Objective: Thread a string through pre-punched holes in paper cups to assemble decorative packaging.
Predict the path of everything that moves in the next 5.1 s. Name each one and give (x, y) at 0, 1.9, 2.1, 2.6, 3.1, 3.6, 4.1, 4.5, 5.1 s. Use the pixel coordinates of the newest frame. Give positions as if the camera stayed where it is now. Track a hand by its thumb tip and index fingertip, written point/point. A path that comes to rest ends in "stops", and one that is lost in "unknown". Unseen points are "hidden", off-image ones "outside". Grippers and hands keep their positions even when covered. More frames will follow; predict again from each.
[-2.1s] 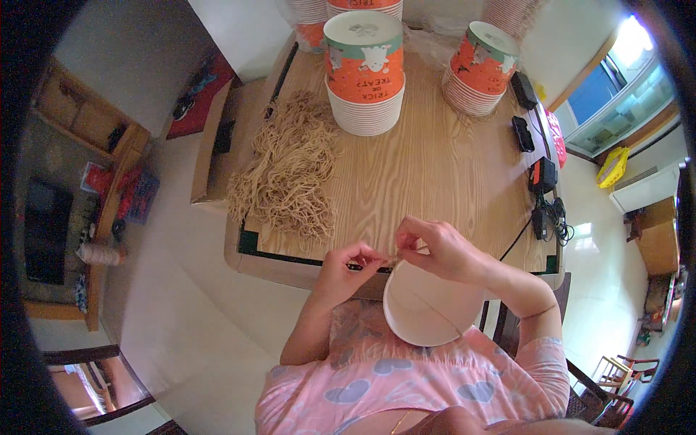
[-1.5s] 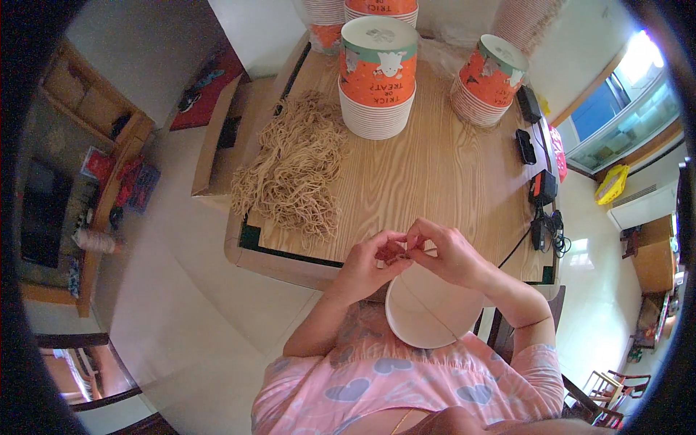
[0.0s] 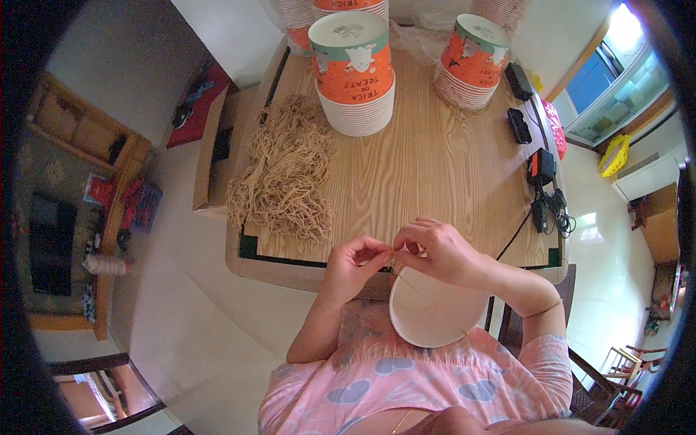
orange Halloween paper cup: (437, 306) (435, 303) (434, 303) (433, 301) (433, 298) (433, 295) (430, 296) (431, 295) (431, 288)
piece of tan twine: (405, 275) (418, 283) (412, 274) (391, 247) (391, 233) (398, 236) (416, 247) (418, 259) (436, 248)
left hand: (387, 256)/(386, 247) (390, 252)/(388, 249) (377, 230)/(377, 227) (372, 231)/(372, 228) (381, 230)/(380, 222) (401, 239)/(403, 231) (398, 235)/(400, 234) (396, 231)/(399, 231) (400, 253)/(392, 249)
right hand: (401, 256)/(406, 248) (402, 251)/(405, 249) (397, 251)/(401, 247) (395, 257)/(402, 244) (397, 242)/(402, 233) (401, 230)/(405, 226) (418, 274)/(429, 264) (423, 281)/(427, 275) (434, 250)/(430, 244)

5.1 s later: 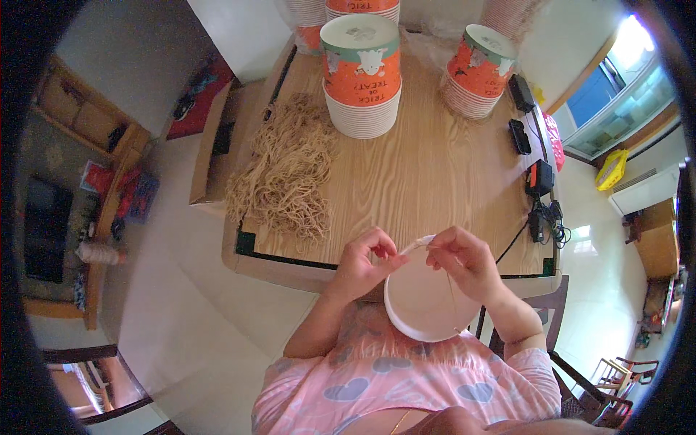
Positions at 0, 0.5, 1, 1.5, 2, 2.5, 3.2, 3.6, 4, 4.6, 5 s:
orange Halloween paper cup: (430, 291) (439, 225) (467, 242) (467, 223) (467, 206) (467, 206) (462, 206) (462, 206) (461, 206) (464, 204) (464, 201)
piece of tan twine: (436, 252) (424, 235) (418, 269) (422, 257) (433, 250) (431, 251) (432, 250) (431, 248) (430, 255) (433, 249) (437, 243)
left hand: (399, 255)/(392, 251) (417, 273)/(404, 271) (406, 261)/(411, 267) (412, 245)/(422, 246) (417, 242)/(421, 244) (424, 253)/(431, 249) (425, 244)/(429, 248) (421, 239)/(425, 245) (425, 258)/(426, 258) (427, 246)/(430, 245) (428, 235)/(433, 237)
right hand: (435, 253)/(430, 248) (436, 239)/(433, 237) (416, 296)/(413, 285) (429, 278)/(430, 269) (443, 259)/(444, 253) (440, 259)/(441, 253) (439, 259)/(440, 255) (440, 259)/(441, 255) (441, 258)/(442, 256) (439, 258)/(440, 254) (445, 254)/(446, 250)

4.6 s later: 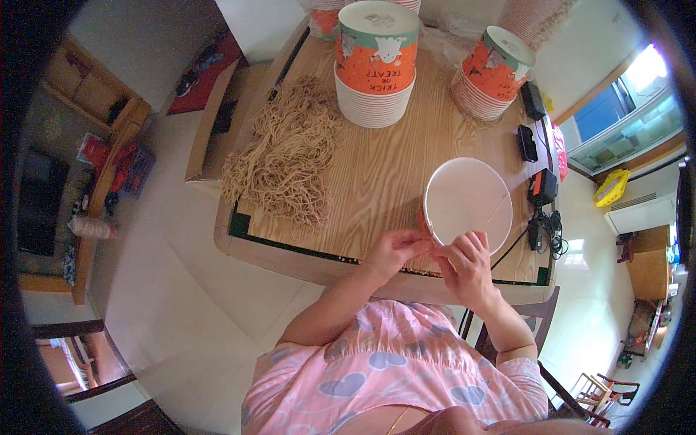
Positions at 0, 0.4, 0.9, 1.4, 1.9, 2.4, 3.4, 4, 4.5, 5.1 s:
orange Halloween paper cup: (468, 206) (469, 202) (472, 201) (462, 184) (462, 179) (465, 177) (467, 175) (469, 174) (448, 199) (446, 234)
piece of tan twine: (433, 248) (437, 243) (449, 245) (447, 231) (446, 225) (449, 226) (448, 219) (446, 219) (437, 232) (442, 229)
left hand: (426, 244)/(429, 243) (428, 233)/(433, 236) (429, 232)/(434, 232) (432, 230)/(437, 228) (437, 229)/(438, 222) (433, 213)/(430, 210) (434, 210)/(431, 208) (439, 210)/(437, 205) (404, 204)/(391, 180) (438, 247)/(402, 187)
right hand: (438, 258)/(440, 254) (444, 254)/(446, 250) (455, 258)/(456, 246) (452, 241)/(456, 238) (452, 238)/(456, 234) (451, 240)/(456, 236) (453, 232)/(455, 230) (449, 234)/(451, 229) (449, 243)/(452, 237) (457, 228)/(463, 224)

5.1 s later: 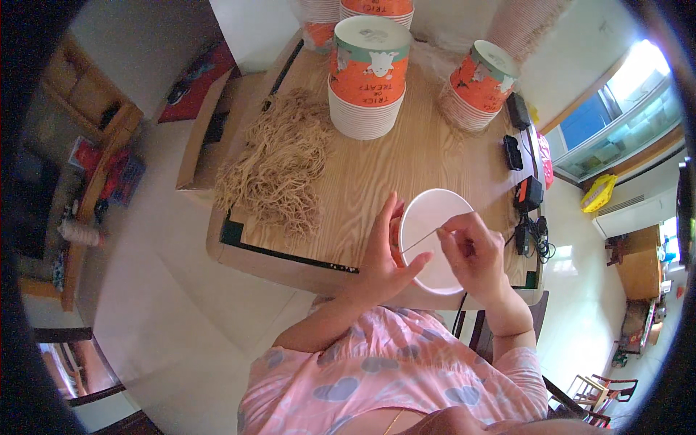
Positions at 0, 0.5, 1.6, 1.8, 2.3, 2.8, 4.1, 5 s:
orange Halloween paper cup: (435, 238) (427, 248) (512, 62) (521, 42) (496, 59) (485, 68) (474, 71) (486, 67)
piece of tan twine: (431, 233) (471, 223) hidden hidden hidden hidden hidden hidden
left hand: (427, 251)/(392, 195) (381, 241)/(383, 217) (397, 198)/(389, 172) (403, 208)/(400, 188) (404, 217)/(404, 204) (405, 216)/(405, 203) (385, 190)/(386, 177) (320, 98)/(319, 102)
right hand: (445, 232)/(450, 228) (475, 224)/(479, 223) (554, 96)/(559, 64) (547, 62)/(548, 38) (520, 71)/(519, 47) (505, 78)/(502, 58) (484, 81)/(483, 56) (408, 87)/(403, 90)

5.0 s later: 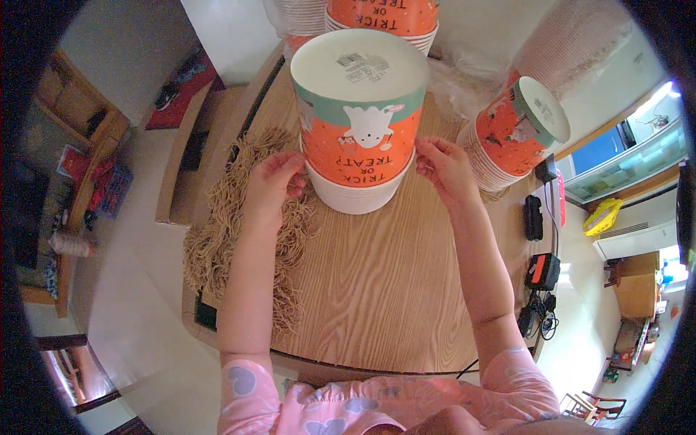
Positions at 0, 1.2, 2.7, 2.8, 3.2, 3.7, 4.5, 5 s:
orange Halloween paper cup: (359, 111) (366, 115) (378, 49) (378, 47) (421, 175) (396, 387) (420, 295) (414, 297)
left hand: (298, 156)/(298, 159) (296, 152)/(299, 154) (283, 89)/(283, 100) (280, 85)/(281, 96) (270, 157)/(284, 135) (323, 381)/(347, 347) (309, 334)/(306, 325) (274, 309)/(272, 305)
right hand: (421, 140)/(414, 143) (422, 135)/(416, 142) (438, 67)/(437, 81) (438, 63)/(437, 77) (505, 141)/(497, 119) (436, 350)/(442, 334) (473, 290)/(468, 287) (454, 298)/(454, 293)

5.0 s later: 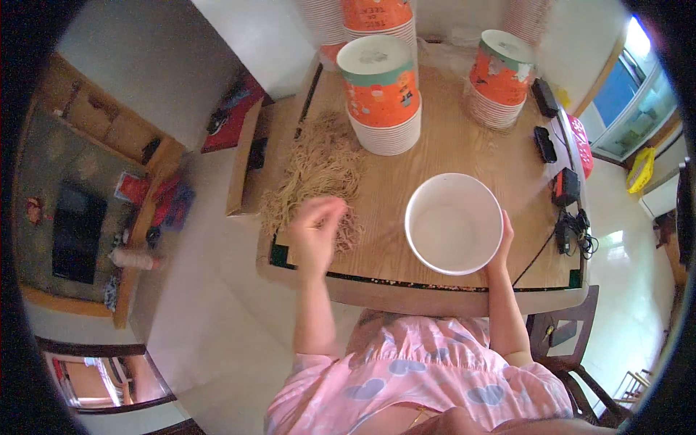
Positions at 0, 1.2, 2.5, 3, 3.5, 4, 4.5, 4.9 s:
orange Halloween paper cup: (454, 223) (457, 223) (472, 265) (474, 265) (471, 265) (467, 262) stops
piece of tan twine: (340, 209) (419, 296) (425, 253) (415, 251) (411, 254) (406, 296) stops
left hand: (334, 210)/(333, 207) (412, 298)/(414, 291) (412, 264)/(411, 240) (406, 265)/(411, 250) (402, 266)/(407, 256) (398, 267)/(399, 266) (403, 266)/(407, 265) (412, 267)/(413, 267)
right hand: (487, 217)/(486, 212) (433, 304)/(435, 295) (439, 258)/(434, 252) (430, 258)/(430, 252) (428, 258)/(428, 253) (440, 332)/(425, 317) (426, 288)/(416, 274) (429, 283)/(419, 267)

